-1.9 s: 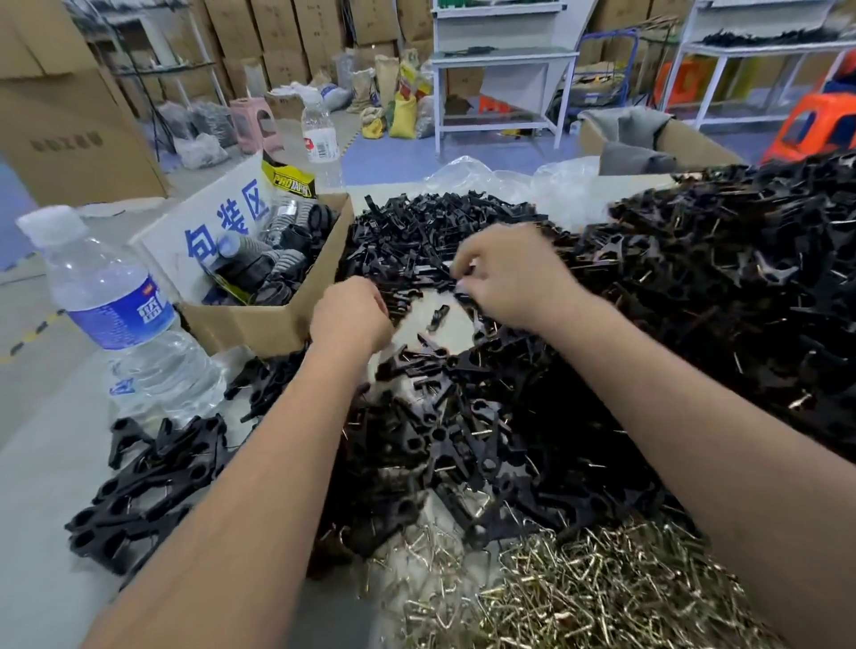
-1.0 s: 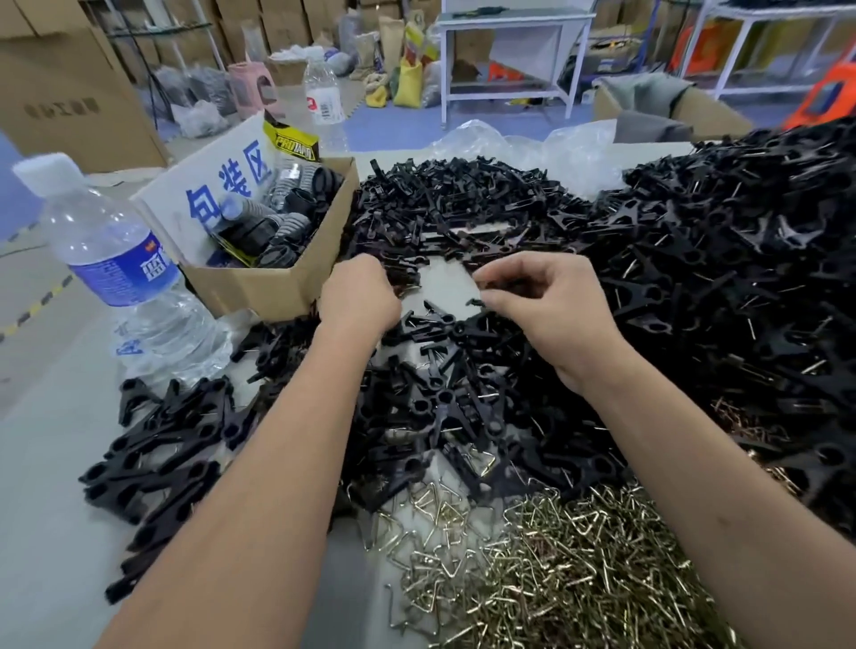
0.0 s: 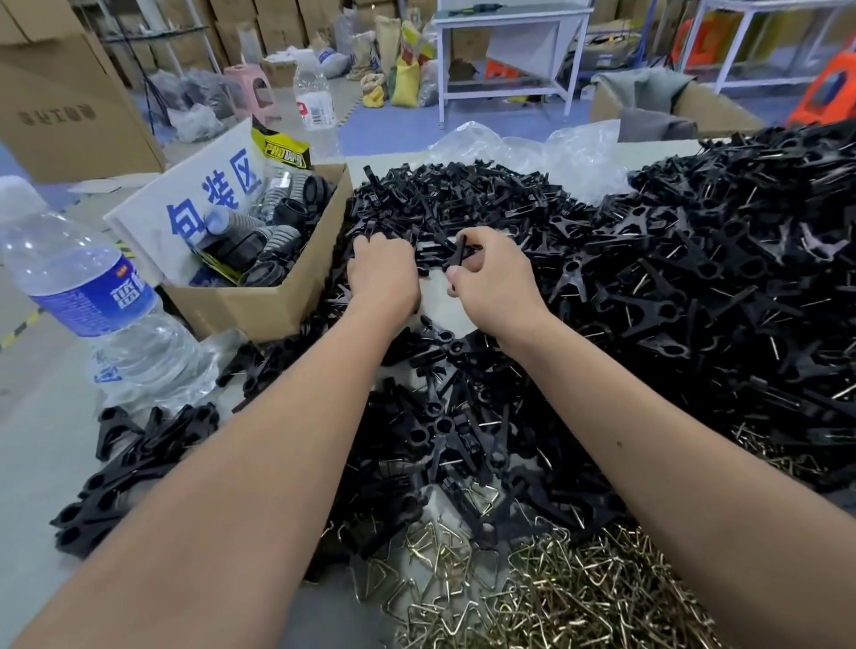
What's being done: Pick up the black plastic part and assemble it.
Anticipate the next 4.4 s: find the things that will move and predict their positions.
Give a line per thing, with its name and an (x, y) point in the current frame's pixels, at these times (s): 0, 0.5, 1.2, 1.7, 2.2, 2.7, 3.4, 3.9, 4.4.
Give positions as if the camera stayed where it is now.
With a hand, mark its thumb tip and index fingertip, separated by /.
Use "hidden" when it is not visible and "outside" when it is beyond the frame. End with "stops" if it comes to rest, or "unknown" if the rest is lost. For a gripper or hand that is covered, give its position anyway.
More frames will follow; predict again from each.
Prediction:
black plastic clip part: (459, 250) (497, 282) (547, 375) (533, 381) (533, 382) (537, 372) (535, 396) (441, 318) (446, 334)
black plastic clip half: hidden (421, 268) (523, 367) (512, 372) (520, 381) (519, 370) hidden hidden hidden
left hand: (399, 272)/(393, 263) (406, 230)/(410, 255) (507, 381)/(515, 361) (502, 379)/(506, 378) (513, 378)/(518, 385) (508, 376)/(511, 380) (532, 420)/(521, 378) (429, 343)/(430, 323) (443, 360)/(434, 329)
right hand: (456, 267)/(456, 239) (480, 305)/(498, 263) (555, 365)/(547, 363) (553, 382)/(542, 367) (536, 389)/(558, 363) (541, 387)/(550, 345) (546, 387)/(554, 389) (413, 543)/(414, 532) (540, 410)/(532, 406)

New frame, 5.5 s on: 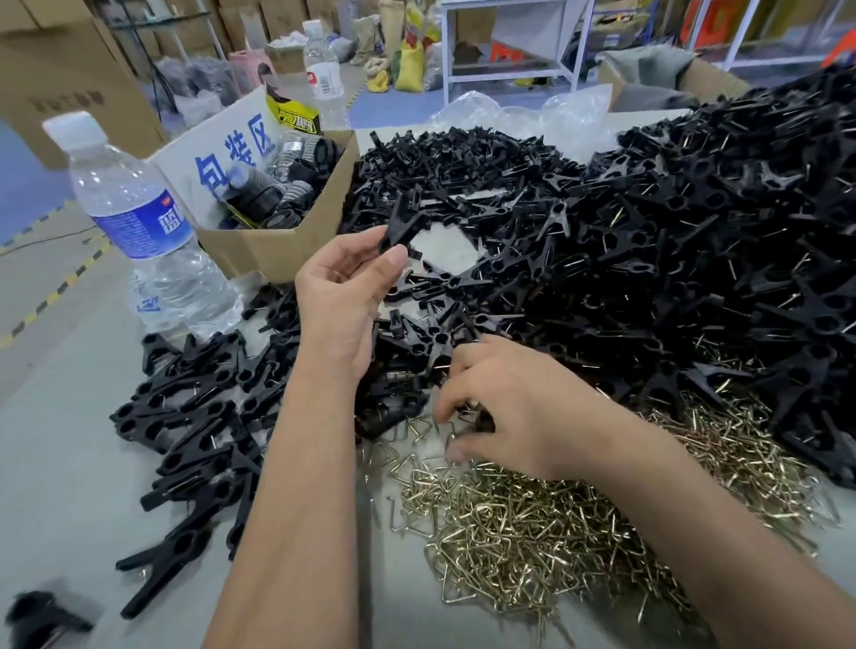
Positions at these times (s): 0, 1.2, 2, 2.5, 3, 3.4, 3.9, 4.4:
black plastic clip part: (400, 230) (493, 308) (504, 305) (521, 313) (534, 315) (548, 273) hidden hidden
left hand: (404, 257)/(390, 235) (481, 335)/(483, 296) (498, 330)/(496, 292) (505, 336)/(470, 285) (503, 334)/(479, 300) (514, 309)/(487, 286) (399, 228)/(412, 216) (417, 244)/(409, 233)
right hand: (438, 446)/(432, 419) (526, 302)/(529, 306) (531, 300)/(517, 306) (549, 307)/(507, 294) (554, 304)/(532, 292) (559, 259)/(528, 256) (485, 170)/(484, 167) (448, 229)/(440, 228)

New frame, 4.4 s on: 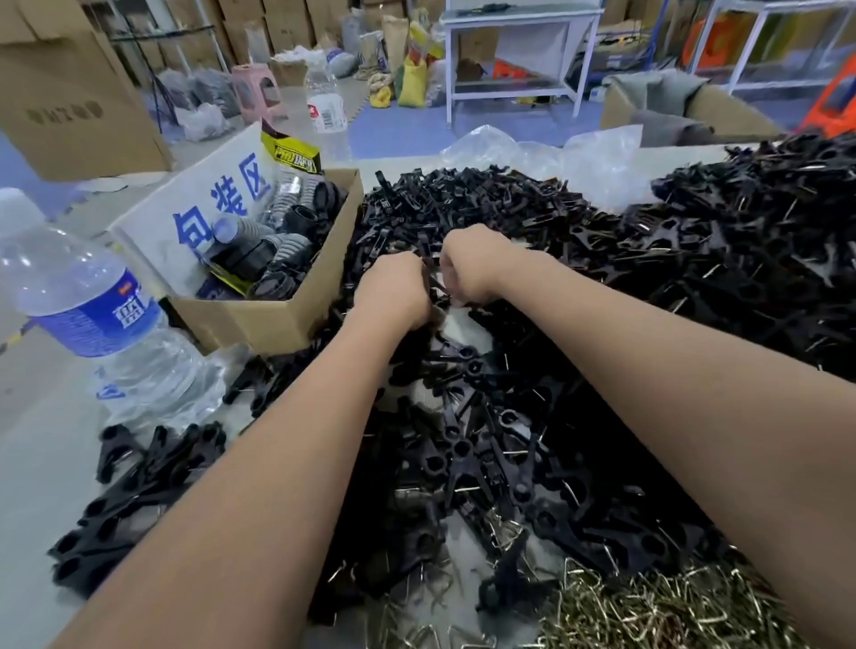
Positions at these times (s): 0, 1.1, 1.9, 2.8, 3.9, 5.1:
black plastic clip part: hidden (539, 379) (549, 442) (550, 447) (549, 445) (493, 380)
left hand: (427, 305)/(418, 293) (510, 412)/(509, 379) (535, 421)/(545, 410) (543, 422)/(548, 418) (587, 481)/(569, 430) (502, 391)/(479, 370)
right hand: (464, 290)/(454, 289) (549, 394)/(551, 380) (562, 464)/(563, 446) (566, 460)/(566, 444) (573, 473)/(586, 438) (549, 478)/(552, 462)

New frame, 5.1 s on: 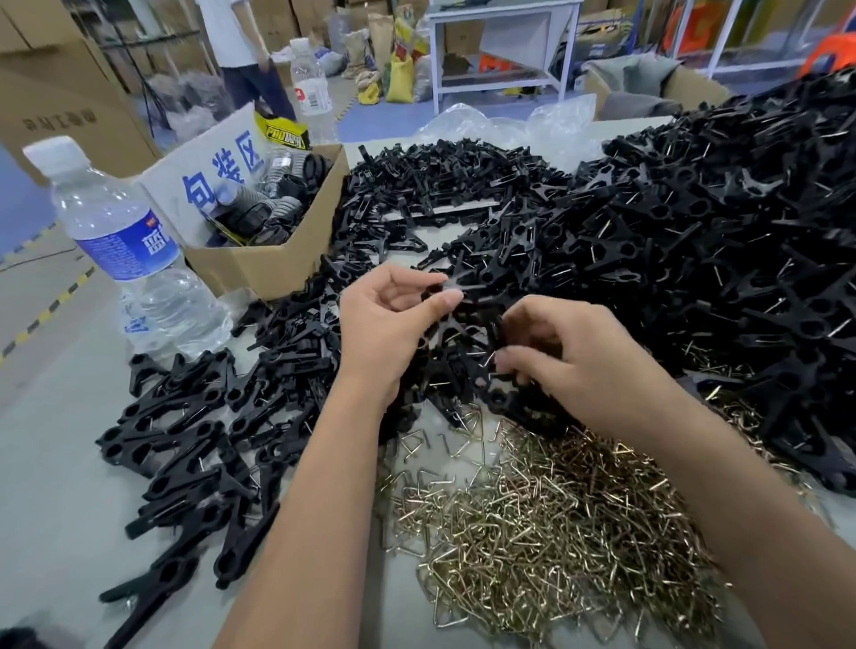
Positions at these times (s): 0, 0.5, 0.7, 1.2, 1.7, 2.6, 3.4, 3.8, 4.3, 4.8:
black plastic clip part: (452, 288) (446, 279) (452, 283) (451, 289) (476, 310) (514, 318) (531, 314) (530, 318) (562, 263) hidden
brass wire spring: hidden hidden (486, 349) (494, 338) (507, 338) hidden hidden hidden hidden hidden
left hand: (460, 297)/(440, 280) (448, 295)/(422, 277) (453, 303)/(427, 280) (457, 299)/(430, 276) (476, 329)/(447, 295) (511, 337)/(485, 305) (513, 337)/(507, 282) (512, 340)/(499, 308) (506, 305)/(497, 284) (395, 218)/(404, 211)
right hand: (494, 353)/(496, 341) (456, 416)/(460, 412) (499, 339)/(496, 344) (506, 338)/(501, 323) (517, 347)/(508, 343) (533, 308)/(542, 316) (562, 298)/(521, 294) (558, 303)/(525, 297) (576, 250)/(541, 249) (456, 192)/(454, 197)

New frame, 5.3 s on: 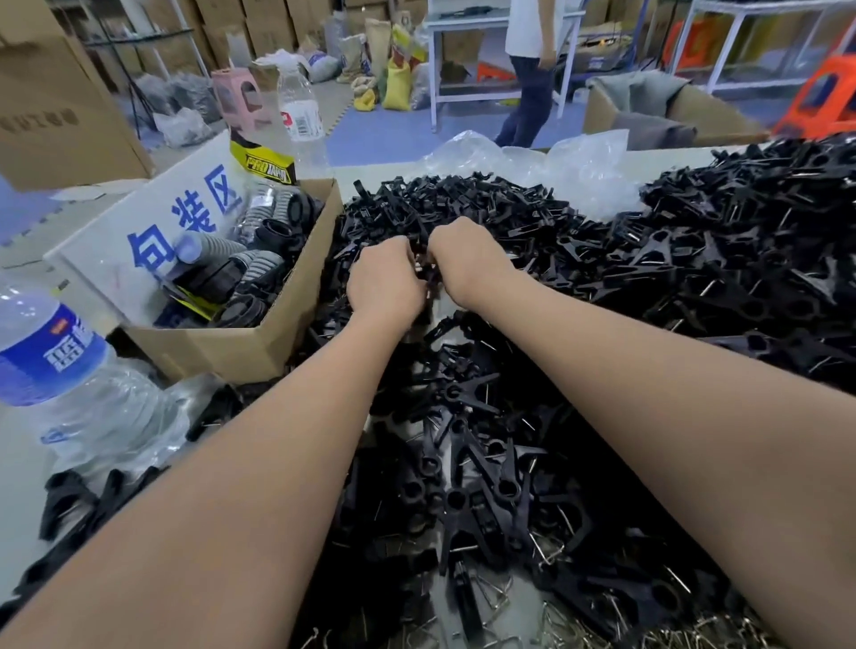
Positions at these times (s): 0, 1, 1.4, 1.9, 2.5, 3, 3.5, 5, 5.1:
black plastic clip part: hidden (419, 286) (547, 429) (573, 452) (574, 471) (588, 518) (477, 420) (549, 467) (554, 471)
brass wire spring: hidden hidden hidden hidden hidden hidden outside (581, 466) (582, 468)
left hand: (416, 278)/(409, 270) (419, 285)/(399, 267) (495, 405)/(493, 375) (550, 459)/(549, 414) (558, 472)/(567, 446) (565, 515)/(566, 474) (472, 447)/(454, 403) (543, 489)/(532, 445) (546, 494)/(538, 452)
right hand: (458, 258)/(453, 267) (444, 277)/(463, 263) (572, 435)/(545, 425) (599, 462)/(578, 421) (591, 472)/(584, 444) (614, 484)/(609, 486) outside (587, 474)/(598, 475) (589, 477)/(602, 478)

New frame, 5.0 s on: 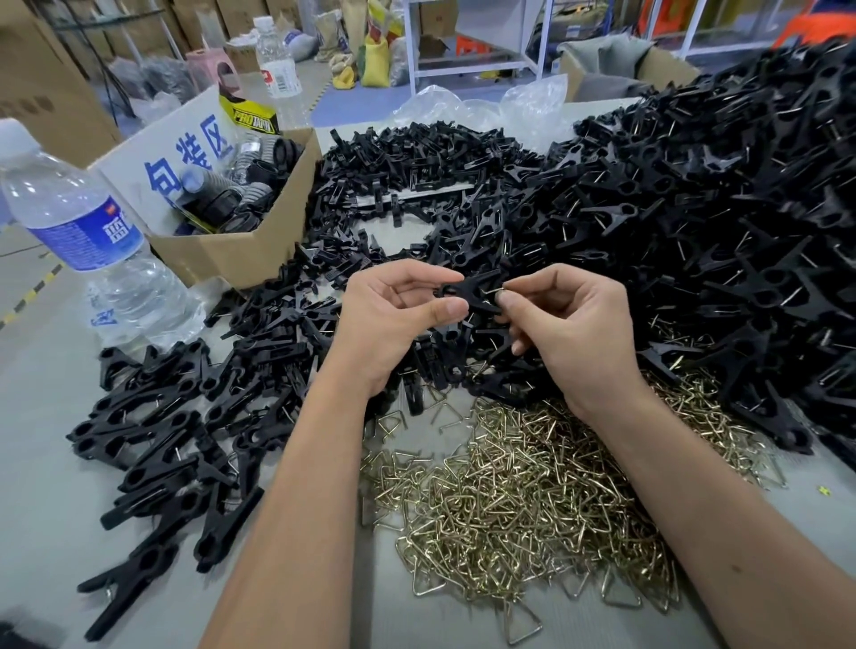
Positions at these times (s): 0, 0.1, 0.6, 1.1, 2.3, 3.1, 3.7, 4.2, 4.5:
black plastic clip part: (471, 292) (474, 294) (491, 299) (508, 307) hidden hidden hidden hidden hidden
black plastic clip part: hidden hidden hidden hidden hidden (478, 291) (473, 321) (483, 321) (486, 311)
left hand: (467, 307)/(459, 278) (469, 310)/(462, 282) (487, 319)/(476, 281) (488, 333)/(458, 292) (387, 208)/(385, 203) (435, 260)/(461, 252) (477, 284)/(471, 314) (490, 292)/(463, 309) (467, 286)/(476, 298)
right hand: (499, 297)/(505, 296) (499, 298)/(508, 298) (512, 290)/(481, 284) (521, 300)/(494, 295) (433, 197)/(424, 194) (503, 302)/(491, 290) (478, 335)/(480, 314) (484, 331)/(490, 313) (490, 324)/(498, 309)

